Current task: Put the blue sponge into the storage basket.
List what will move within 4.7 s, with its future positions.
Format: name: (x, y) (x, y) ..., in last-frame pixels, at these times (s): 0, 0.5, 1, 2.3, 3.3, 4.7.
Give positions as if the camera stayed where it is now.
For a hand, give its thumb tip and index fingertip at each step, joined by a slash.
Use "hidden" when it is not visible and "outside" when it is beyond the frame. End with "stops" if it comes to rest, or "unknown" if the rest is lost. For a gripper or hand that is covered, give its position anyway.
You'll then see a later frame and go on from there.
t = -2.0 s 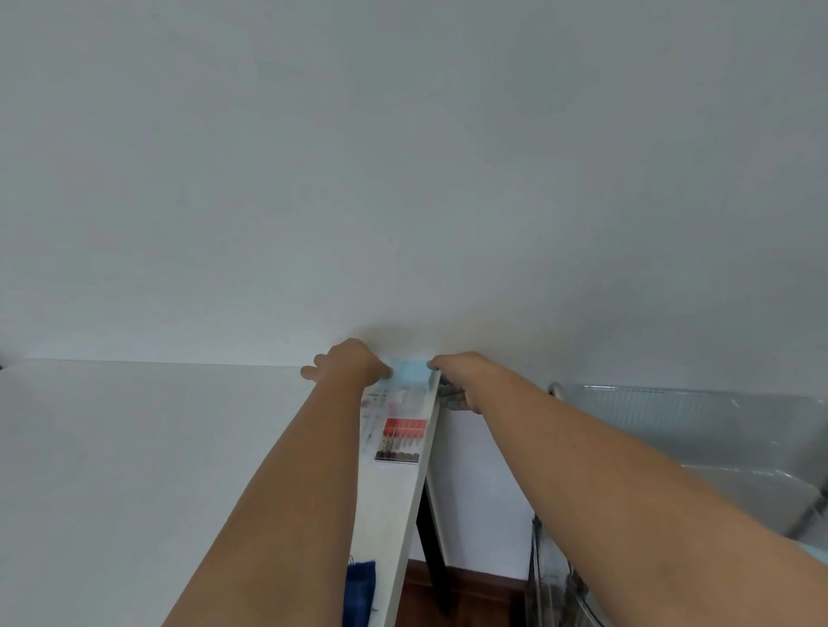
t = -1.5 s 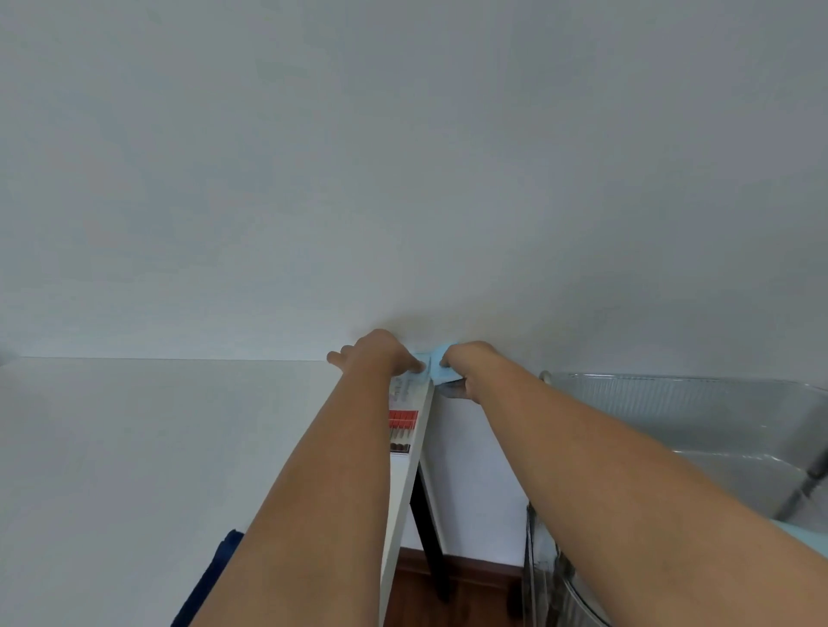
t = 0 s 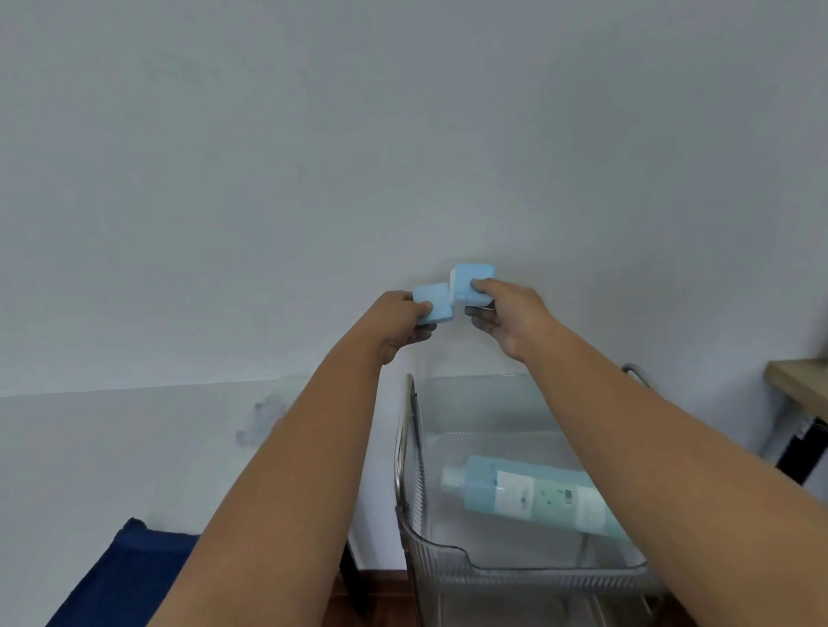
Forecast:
light blue square sponge: (433, 304) (542, 402) (557, 431) (557, 436) (554, 433) hidden
light blue square sponge: (472, 284) (575, 399) (577, 429) (572, 439) (572, 437) hidden
left hand: (425, 307)/(429, 308) (529, 407)/(521, 402) (534, 428)/(528, 427) (544, 433)/(539, 440) (539, 428)/(543, 429) (371, 332)/(368, 326)
right hand: (471, 287)/(470, 289) (581, 400)/(584, 400) (585, 425)/(593, 426) (589, 431)/(590, 427) (594, 434)/(592, 431) (441, 348)/(424, 348)

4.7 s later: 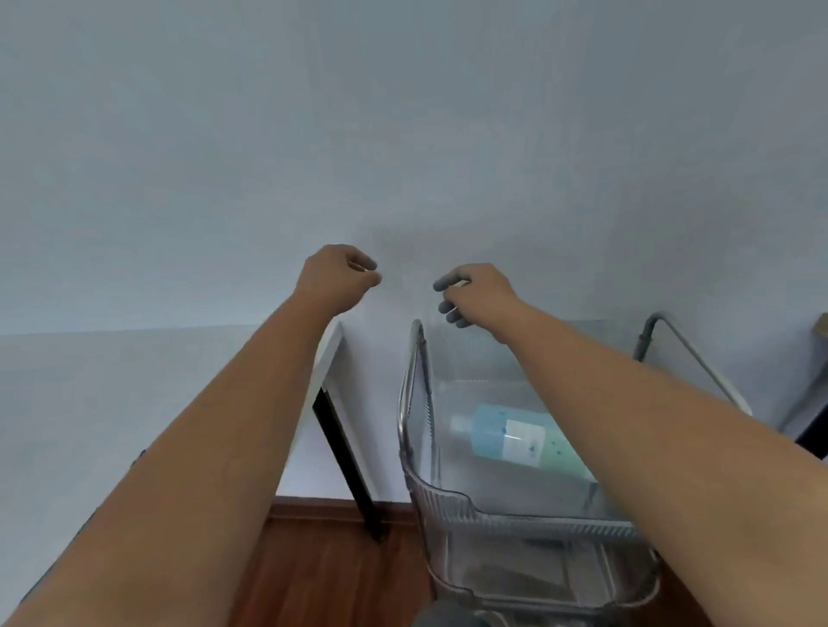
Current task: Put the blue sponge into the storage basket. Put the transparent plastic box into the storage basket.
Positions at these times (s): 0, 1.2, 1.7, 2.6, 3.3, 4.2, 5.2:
small transparent plastic box: (293, 342) (293, 342) (296, 327) (363, 286) (510, 375) (514, 392) (513, 391)
small transparent plastic box: (315, 342) (315, 342) (320, 329) (412, 282) (535, 379) (537, 393) (537, 392)
left hand: (379, 275)/(377, 269) (290, 335)/(280, 316) (277, 334)/(299, 321) (357, 295)/(354, 272) (507, 365)/(497, 350) (502, 409)/(499, 383) (508, 392)/(507, 364)
right hand: (455, 294)/(437, 293) (320, 344)/(340, 326) (323, 333)/(327, 315) (419, 288)/(427, 266) (534, 375)/(537, 361) (540, 409)/(528, 382) (538, 383)/(536, 364)

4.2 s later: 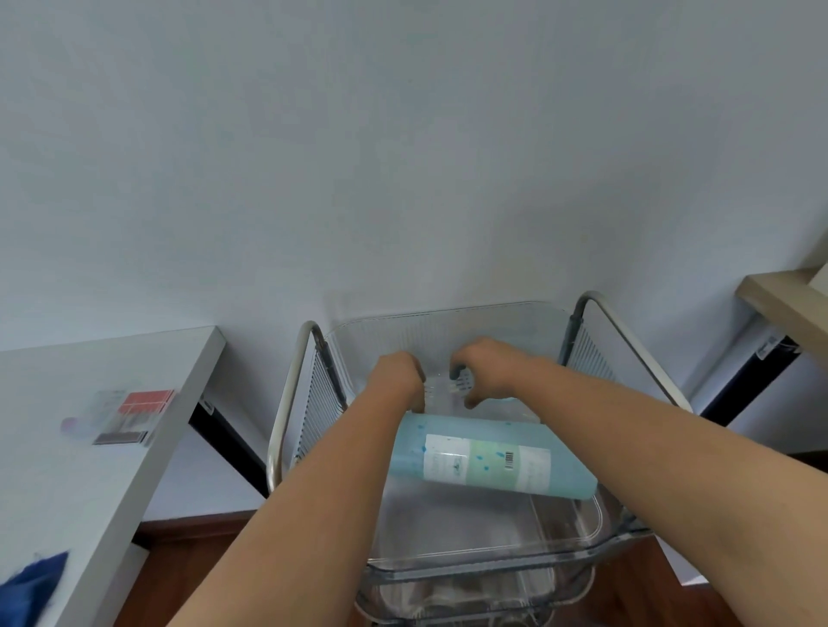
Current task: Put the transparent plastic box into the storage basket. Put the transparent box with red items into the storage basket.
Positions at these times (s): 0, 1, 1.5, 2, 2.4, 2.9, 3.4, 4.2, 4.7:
small transparent plastic box: (93, 416) (93, 416) (93, 416) (93, 416) (92, 414) (95, 382) (325, 328) (409, 389) (413, 392)
transparent box with red items: (135, 416) (135, 416) (135, 416) (135, 416) (133, 413) (166, 389) (405, 313) (489, 344) (490, 352)
left hand: (422, 413)/(420, 379) (428, 393)/(427, 358) (277, 301)/(283, 289) (53, 427)/(85, 373) (82, 443)/(109, 371) (102, 416)/(96, 349) (340, 366)/(336, 293) (409, 410)/(412, 369) (414, 414)/(418, 377)
right hand: (465, 407)/(452, 376) (461, 379)/(458, 356) (336, 316)/(333, 308) (134, 410)/(137, 377) (120, 457)/(130, 404) (163, 429)/(145, 360) (408, 354)/(394, 287) (484, 371)/(484, 336) (483, 378)/(485, 344)

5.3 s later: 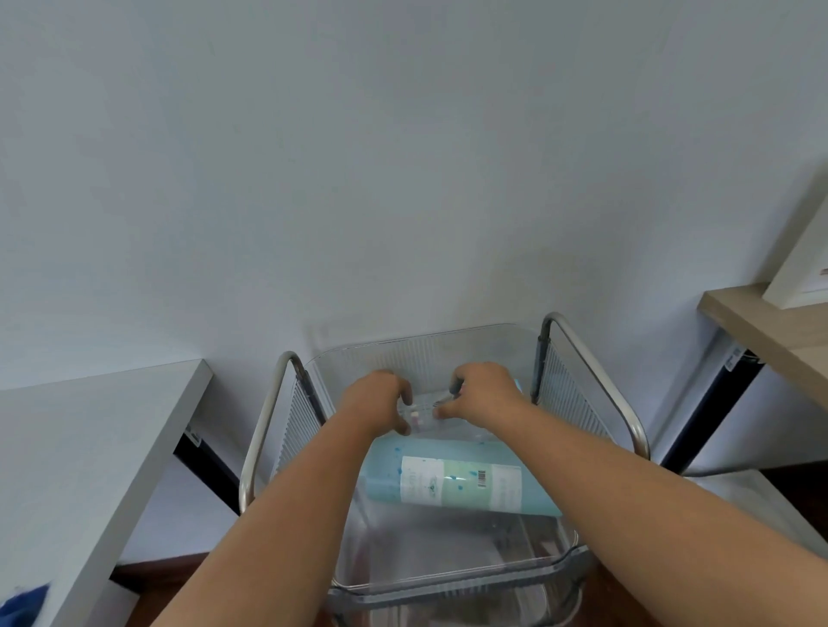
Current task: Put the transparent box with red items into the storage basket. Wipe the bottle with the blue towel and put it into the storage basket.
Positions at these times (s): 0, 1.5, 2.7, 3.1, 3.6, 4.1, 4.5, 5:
dark blue towel: (22, 609) (22, 609) outside outside (203, 529) (480, 406) (536, 413) (541, 416)
left hand: (413, 431)/(411, 401) (376, 391)/(376, 377) outside outside (30, 456)/(50, 414) (332, 450)/(344, 416) (342, 463)/(353, 440) (354, 504)/(353, 456)
right hand: (432, 413)/(452, 396) (398, 391)/(391, 359) outside/(44, 610) outside (75, 544)/(107, 511) (482, 371)/(470, 364) (559, 379)/(547, 369) (568, 380)/(556, 374)

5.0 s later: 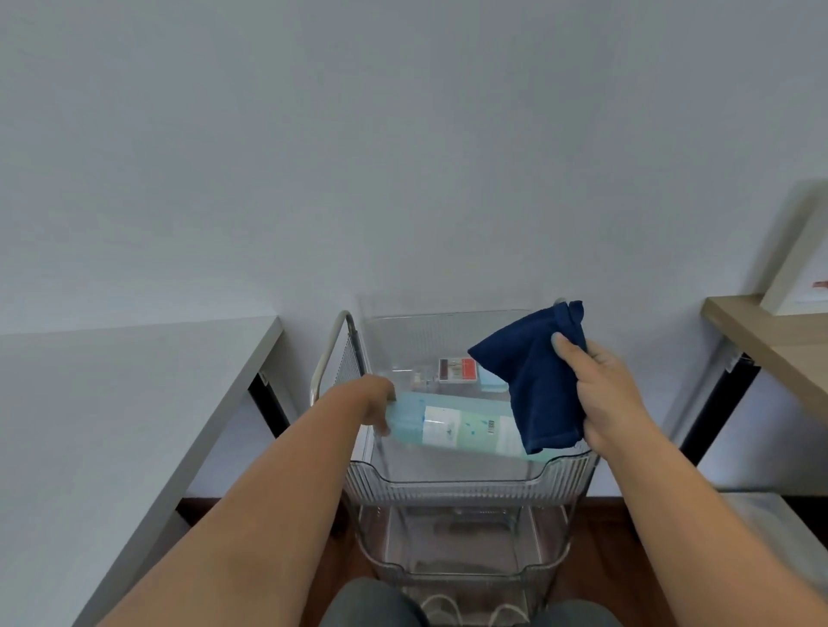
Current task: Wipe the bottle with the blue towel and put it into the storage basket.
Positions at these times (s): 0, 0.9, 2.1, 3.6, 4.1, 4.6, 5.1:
dark blue towel: (540, 375) (526, 389) (470, 392) (420, 422) (436, 413) (424, 407) (439, 407)
large bottle of blue-green liquid: (476, 428) (431, 414) (429, 414) (374, 421) (376, 419) (370, 423) (358, 415)
left hand: (384, 433)/(387, 401) (440, 314)/(411, 310) (463, 323)/(436, 298) (393, 329)/(386, 327) (364, 343)/(365, 337) (378, 344)/(373, 327) (354, 337)/(365, 315)
right hand: (554, 333)/(547, 330) (534, 339)/(526, 345) (477, 336)/(468, 349) (411, 356)/(414, 356) (394, 336)/(400, 340) (382, 332)/(382, 327) (390, 359)/(395, 347)

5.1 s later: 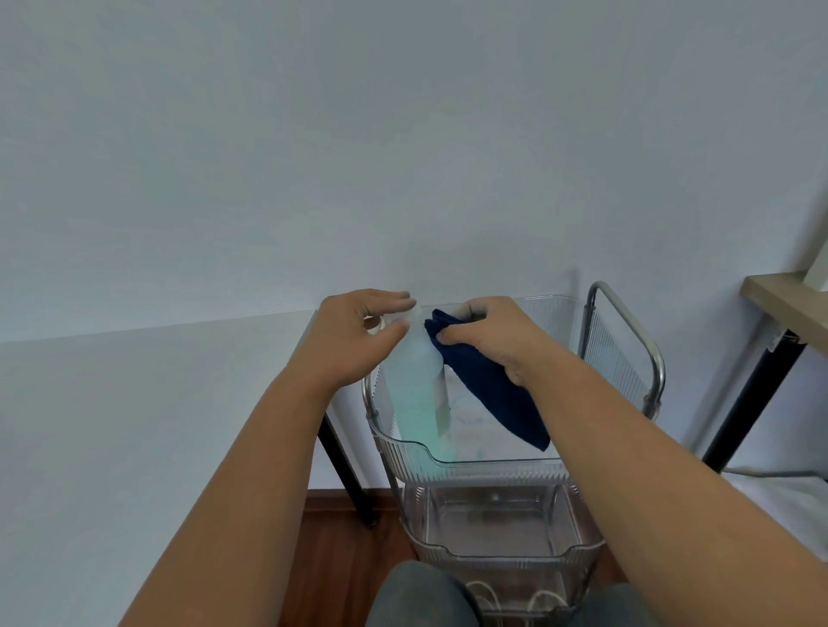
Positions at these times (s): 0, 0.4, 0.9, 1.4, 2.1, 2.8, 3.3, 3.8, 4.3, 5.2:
dark blue towel: (493, 385) (483, 382) (469, 399) (479, 400) (485, 395) (495, 391) (485, 382) (472, 395) (483, 395) (485, 390)
left hand: (407, 321)/(417, 300) (417, 325)/(422, 306) (401, 328)/(403, 311) (414, 329)/(390, 329) (427, 330)/(415, 307) (416, 322)/(429, 305) (416, 329)/(426, 312) (414, 320)/(405, 307) (408, 320)/(421, 299) (407, 329)/(420, 314)
right hand: (440, 343)/(443, 331) (424, 321)/(433, 313) (419, 333)/(434, 321) (419, 338)/(434, 326) (431, 332)/(445, 323) (439, 330)/(455, 322) (428, 317)/(439, 308) (422, 325)/(441, 317) (433, 327)/(451, 322) (425, 324)/(441, 315)

